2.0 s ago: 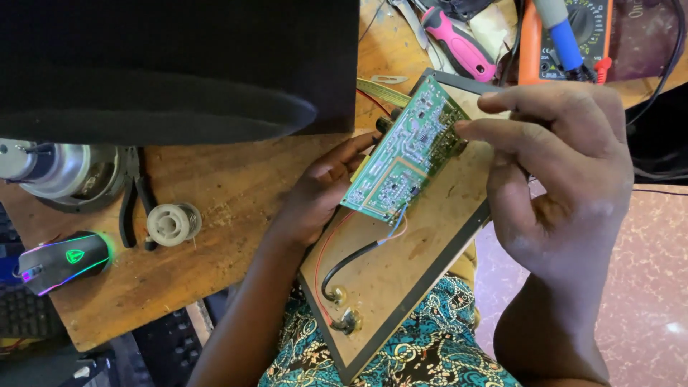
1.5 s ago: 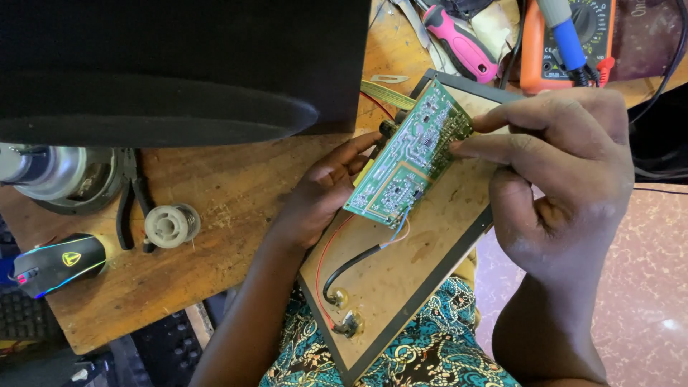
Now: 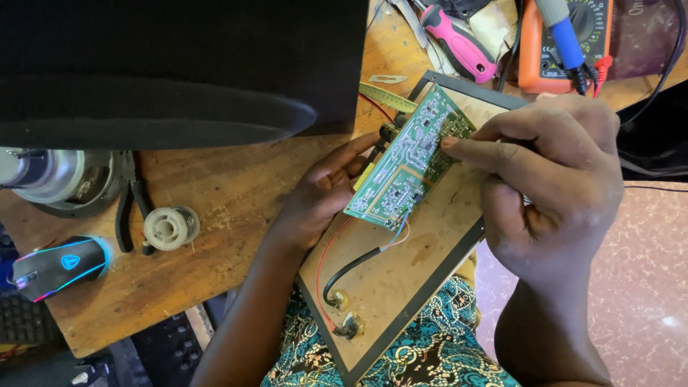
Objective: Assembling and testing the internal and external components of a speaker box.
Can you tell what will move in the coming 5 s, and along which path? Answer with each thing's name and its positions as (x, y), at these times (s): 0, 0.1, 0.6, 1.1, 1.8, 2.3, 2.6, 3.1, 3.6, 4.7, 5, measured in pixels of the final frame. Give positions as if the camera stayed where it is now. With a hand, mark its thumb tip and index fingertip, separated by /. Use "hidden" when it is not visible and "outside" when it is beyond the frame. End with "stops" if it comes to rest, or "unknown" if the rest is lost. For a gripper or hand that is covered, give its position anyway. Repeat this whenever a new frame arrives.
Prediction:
wooden speaker panel with green circuit board: (413, 218) (413, 218) (413, 217) (412, 216) (412, 217) (413, 217) (414, 218) (412, 219) (412, 220) (373, 238) (376, 240)
left hand: (371, 182)/(378, 136) (370, 182)/(377, 136) (369, 184)/(378, 135) (369, 182)/(378, 133) (370, 181)/(377, 134) (369, 181)/(378, 134) (371, 183)/(379, 135) (369, 185)/(379, 136) (372, 187)/(379, 137) (341, 191)/(363, 164) (354, 194)/(372, 161)
right hand: (505, 149)/(445, 148) (507, 150)/(446, 148) (504, 145)/(446, 146) (503, 149)/(443, 145) (496, 146)/(439, 143) (499, 150)/(441, 146) (500, 147)/(439, 149) (497, 150)/(434, 154) (485, 151)/(432, 156) outside (490, 202)/(434, 169)

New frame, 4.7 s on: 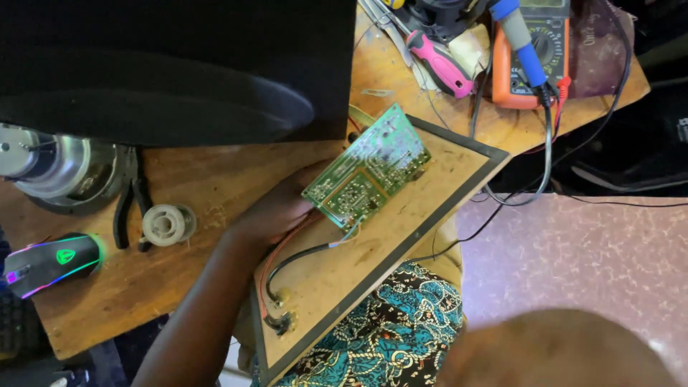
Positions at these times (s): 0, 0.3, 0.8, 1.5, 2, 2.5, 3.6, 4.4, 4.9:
left hand: (340, 185)/(359, 164) (352, 188)/(368, 162) (353, 192)/(374, 179) (351, 194)/(368, 188) (352, 195)/(363, 193) (352, 194)/(368, 171) (348, 194)/(364, 165) (365, 173)/(384, 158) (369, 172)/(387, 159)
right hand: (520, 379)/(475, 369) (473, 190)/(424, 156) (465, 183)/(414, 163) (422, 182)/(410, 168) (429, 180)/(408, 174) (446, 194)/(408, 186) (460, 204)/(399, 180) (441, 184)/(405, 184) (432, 184)/(407, 183)

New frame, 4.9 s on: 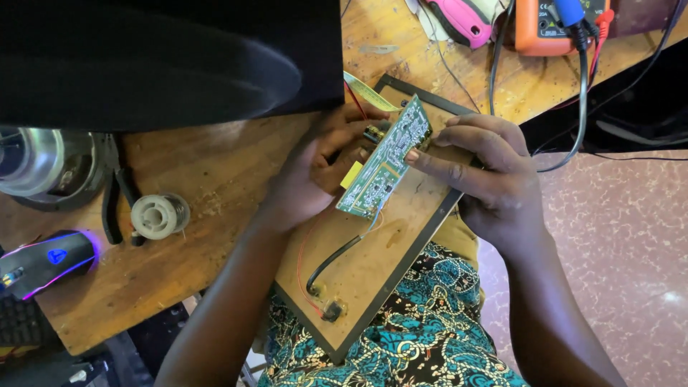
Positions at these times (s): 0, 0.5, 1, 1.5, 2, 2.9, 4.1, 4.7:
wooden speaker panel with green circuit board: (378, 215) (376, 212) (376, 214) (375, 216) (370, 215) (374, 220) (371, 216) (357, 215)
small metal scalpel blade: (378, 49) (378, 49) (378, 49) (378, 49) (377, 52) (374, 56) (413, 157) (395, 132)
left hand: (369, 147)/(390, 130) (365, 151)/(385, 124) (363, 152)/(384, 137) (359, 155)/(379, 140) (353, 153)/(366, 139) (354, 152)/(372, 148) (311, 264)/(305, 216) (287, 243)/(299, 220)
right hand: (444, 156)/(414, 157) (445, 156)/(411, 156) (436, 156)/(411, 156) (492, 168)/(424, 155) (395, 54)/(378, 45) (394, 66)/(379, 44) (438, 146)/(472, 127) (409, 128)/(402, 125)

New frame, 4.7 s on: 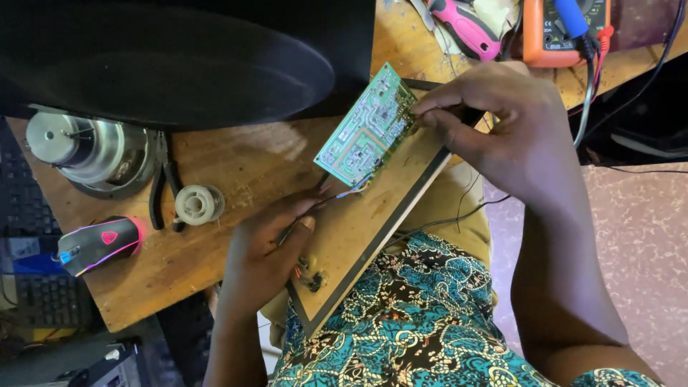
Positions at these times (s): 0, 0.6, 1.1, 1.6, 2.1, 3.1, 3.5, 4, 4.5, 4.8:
small metal scalpel blade: (410, 116) (407, 119) (407, 118) (408, 114) (407, 116) (432, 105) (407, 133) (403, 129) stops
right hand: (422, 113)/(416, 111) (419, 113)/(411, 111) (416, 114)/(411, 113) (420, 110)/(413, 108) (418, 113)/(412, 116) (444, 99)/(437, 93) (431, 131)/(416, 126) (423, 127)/(411, 121) (419, 125)/(412, 118) (423, 120)/(414, 114)

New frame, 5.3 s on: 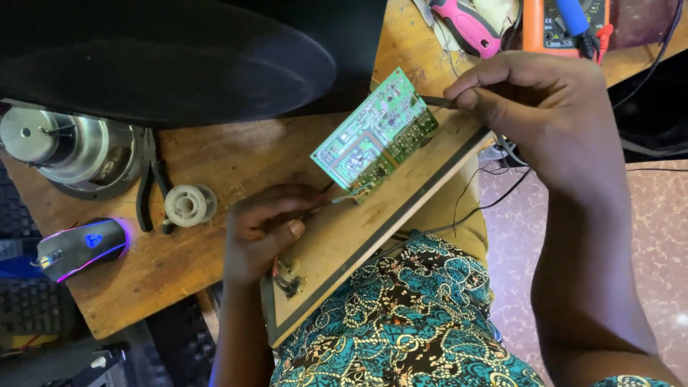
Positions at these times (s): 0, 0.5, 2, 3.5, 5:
wooden speaker panel with green circuit board: (368, 204) (390, 218) stops
small metal scalpel blade: (442, 105) (449, 136) (439, 138) stops
left hand: (305, 223)/(317, 205) (325, 235)/(330, 220) stops
right hand: (459, 92)/(454, 90) (458, 130)/(475, 99) (452, 133)/(449, 131) stops

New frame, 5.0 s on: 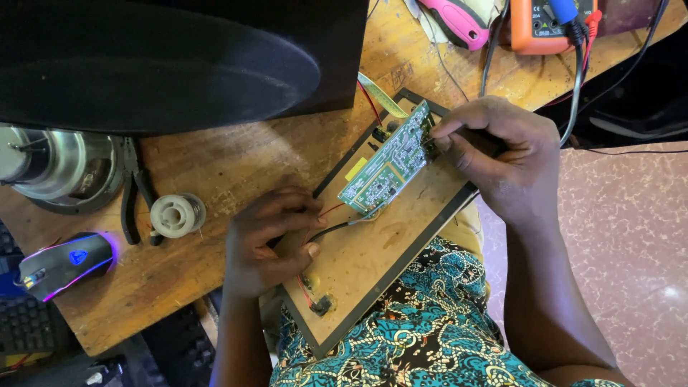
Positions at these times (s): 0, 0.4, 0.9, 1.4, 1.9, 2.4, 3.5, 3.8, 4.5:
left hand: (321, 244)/(324, 224) (320, 244)/(323, 223) (320, 243)/(323, 225) (319, 245)/(324, 224) (319, 244)/(323, 224) (318, 245)/(323, 225) (314, 242)/(319, 222) (305, 236)/(314, 220) (189, 250)/(207, 215)
right hand: (443, 133)/(439, 132) (443, 134)/(437, 134) (439, 136)/(439, 134) (435, 138)/(436, 134) (434, 138)/(435, 133) (435, 139)/(437, 135) (424, 136)/(426, 144) (455, 113)/(444, 119) unknown

